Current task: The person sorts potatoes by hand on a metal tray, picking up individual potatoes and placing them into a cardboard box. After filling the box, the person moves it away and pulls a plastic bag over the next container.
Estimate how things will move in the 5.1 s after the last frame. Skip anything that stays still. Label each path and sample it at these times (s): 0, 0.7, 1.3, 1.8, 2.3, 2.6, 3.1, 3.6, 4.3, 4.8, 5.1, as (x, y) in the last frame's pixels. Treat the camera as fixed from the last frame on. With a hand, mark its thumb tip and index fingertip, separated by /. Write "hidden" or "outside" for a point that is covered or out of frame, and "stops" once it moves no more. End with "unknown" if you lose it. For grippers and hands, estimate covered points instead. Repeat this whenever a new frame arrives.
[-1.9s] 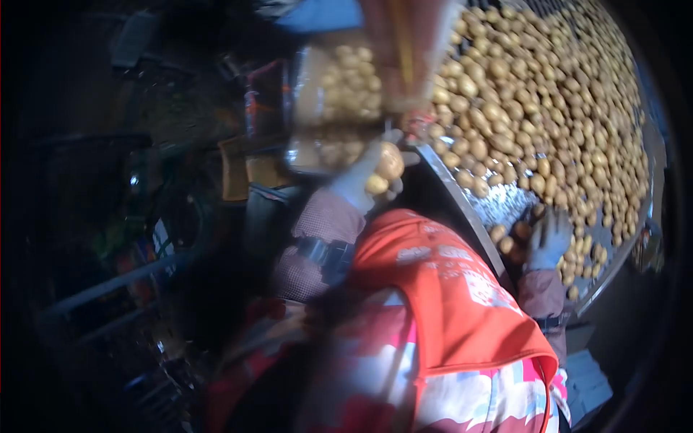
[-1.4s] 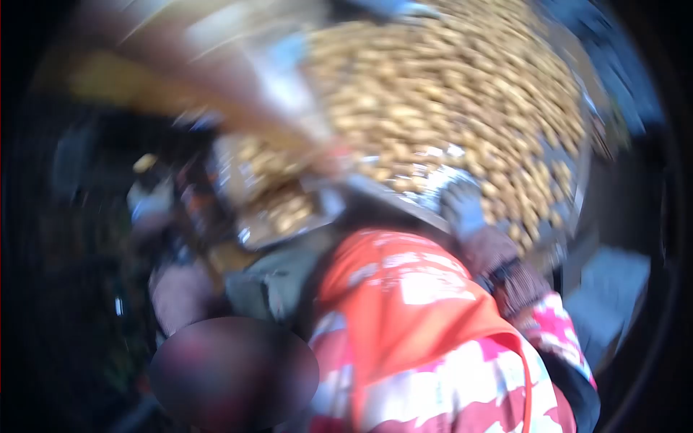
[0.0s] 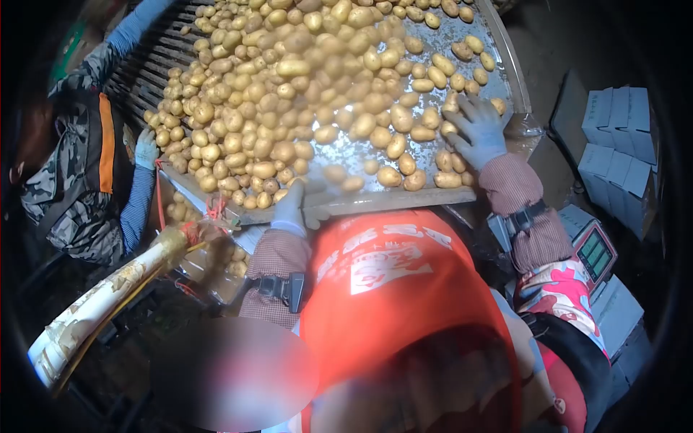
small potato: hidden hidden hidden (315, 207) (309, 198) (306, 199) (299, 227) (309, 233) (291, 251) (293, 305) (295, 325)
handful of potatoes: hidden hidden hidden hidden hidden hidden hidden (321, 132) (305, 209) (258, 351) hidden
left hand: (300, 180)/(321, 186) (298, 178)/(314, 182) (301, 177)/(322, 180) (309, 179)/(328, 183) (300, 166)/(322, 171) (304, 174)/(320, 172) (291, 204)/(306, 196) (300, 207)/(315, 198) (272, 230)/(290, 225) (265, 317)/(265, 306) (275, 326)/(275, 316)
right hand: (455, 130)/(452, 110) (416, 171)/(408, 153) (383, 103)/(398, 87) (474, 182)/(472, 170) (471, 96)/(465, 81) (377, 143)/(357, 116) (367, 133)/(363, 121) (341, 160)/(328, 134) (283, 204)/(286, 204) (251, 334)/(257, 327) (242, 326)/(237, 321)

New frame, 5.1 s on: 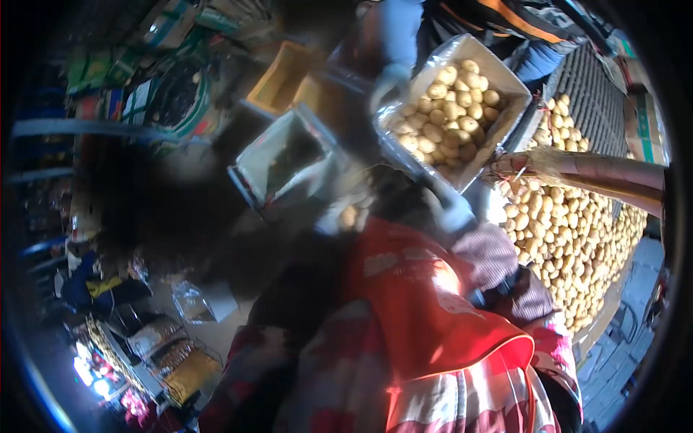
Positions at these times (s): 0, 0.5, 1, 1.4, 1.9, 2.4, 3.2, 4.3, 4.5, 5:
handful of potatoes: hidden hidden hidden hidden hidden hidden (511, 317) (449, 182) (417, 11) (477, 245)
left hand: (346, 189)/(354, 186) (330, 34)/(323, 26) (385, 92)/(393, 93) (485, 221)/(474, 232) (520, 267)/(505, 274) (522, 300)/(510, 307) (526, 314)/(523, 318) (448, 147)/(465, 159) outside/(421, 3) (505, 244)/(493, 257)
right hand: (424, 195)/(419, 180) (482, 257)/(507, 234) (496, 262)/(517, 249) (498, 332)/(511, 333) (511, 344)/(524, 342) (515, 341)/(525, 342) (536, 332)/(542, 326) (512, 293)/(516, 281) (501, 278)/(505, 265) (475, 306)/(491, 306)

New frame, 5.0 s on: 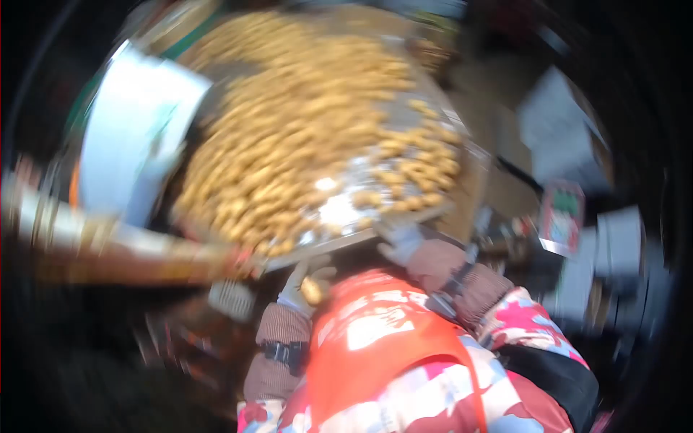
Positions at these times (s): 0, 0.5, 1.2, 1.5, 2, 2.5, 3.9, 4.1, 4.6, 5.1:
plastic-lined white cardboard box: hidden (629, 260) (622, 250) (631, 254) (639, 265) (385, 366) (223, 305) stops
left hand: (303, 259)/(322, 259) (391, 212)/(391, 216) (448, 279)/(445, 280) (454, 280)/(451, 277) (529, 318)/(526, 293) (380, 408)/(377, 392) (224, 398)/(225, 390) (291, 317)/(304, 310) (323, 219)/(337, 222) (318, 218)/(335, 223)
right hand: (383, 244)/(378, 227) (479, 330)/(484, 325) (634, 260)/(636, 264) (645, 255)/(644, 252) unknown

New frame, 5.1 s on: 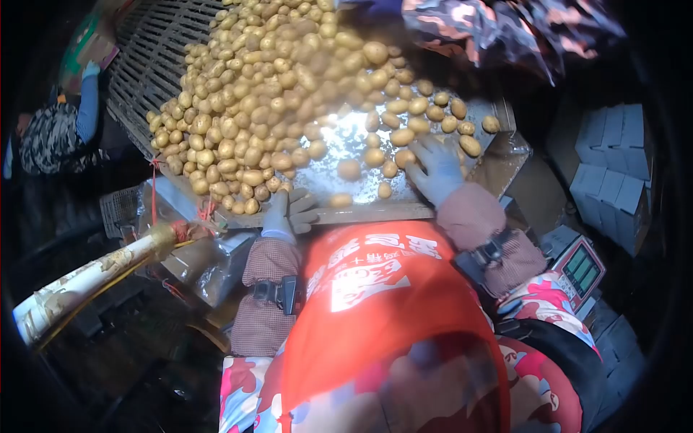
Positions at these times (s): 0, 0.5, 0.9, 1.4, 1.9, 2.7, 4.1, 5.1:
handful of potatoes: hidden hidden hidden hidden (429, 104) hidden (452, 175) (463, 200)
left hand: (281, 188)/(304, 192) (281, 187)/(303, 192) (337, 148)/(339, 142) (355, 134)/(373, 107) (358, 131)/(371, 111) (348, 161)/(352, 139) (367, 163)/(362, 153) (360, 169)/(364, 156)
right hand: (417, 154)/(417, 137) (441, 82)/(441, 71) (400, 93)/(405, 82) (410, 89)/(416, 83) (435, 99)/(424, 92) (368, 134)/(368, 129) (450, 177)/(439, 158) (471, 185)/(454, 183)

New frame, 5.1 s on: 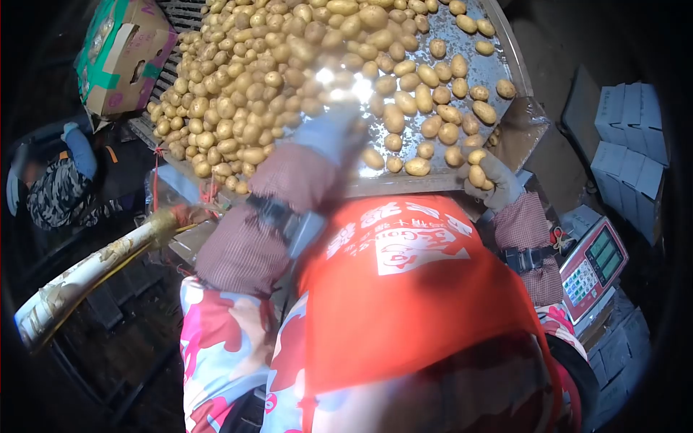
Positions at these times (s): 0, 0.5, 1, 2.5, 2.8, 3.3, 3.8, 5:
handful of potatoes: (479, 171) (472, 169) (437, 160) hidden hidden hidden hidden hidden
left hand: (362, 139)/(366, 125) (388, 180)/(396, 180) (387, 153)/(391, 145) (276, 221)/(287, 211) (303, 194)/(319, 190) (273, 208)/(278, 205) (274, 151)/(270, 133) (290, 166)/(286, 153)
right hand: (487, 154)/(468, 152) (475, 152)/(460, 150) (442, 140)/(425, 141) (391, 148)/(383, 135) (395, 137)/(392, 119) (264, 145)/(235, 144) (380, 121)/(362, 98) (318, 131)/(316, 121)

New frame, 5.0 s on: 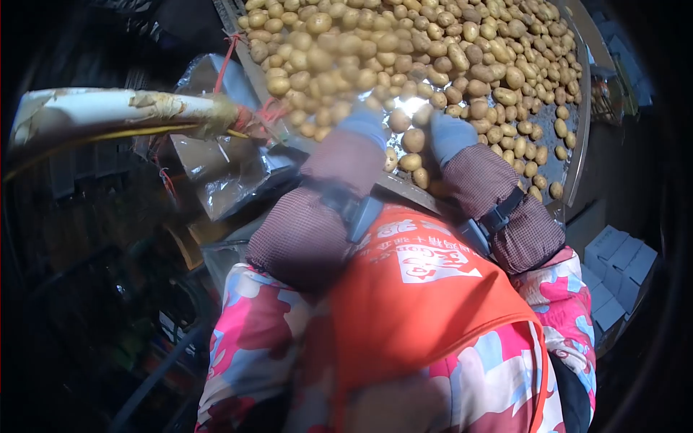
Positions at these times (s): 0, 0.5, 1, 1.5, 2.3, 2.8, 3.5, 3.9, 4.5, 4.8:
handful of small potatoes: hidden (351, 122) (258, 249) hidden hidden hidden hidden hidden hidden hidden
left hand: (378, 141)/(378, 127) (370, 121)/(366, 112) (248, 249)/(259, 245) (249, 236)/(263, 227) (300, 194)/(312, 196) (224, 250)/(230, 243) (406, 156)/(419, 170) (198, 171)/(210, 168) (369, 124)/(384, 139) (373, 117)/(387, 131)
right hand: (428, 131)/(429, 122) (420, 105)/(419, 91) (384, 134)/(389, 120) (385, 122)/(392, 103) (447, 129)/(446, 101) (517, 207)/(531, 188) (450, 202)/(455, 175) (505, 123)/(507, 102) (528, 142)/(538, 129) (523, 77)/(526, 68)

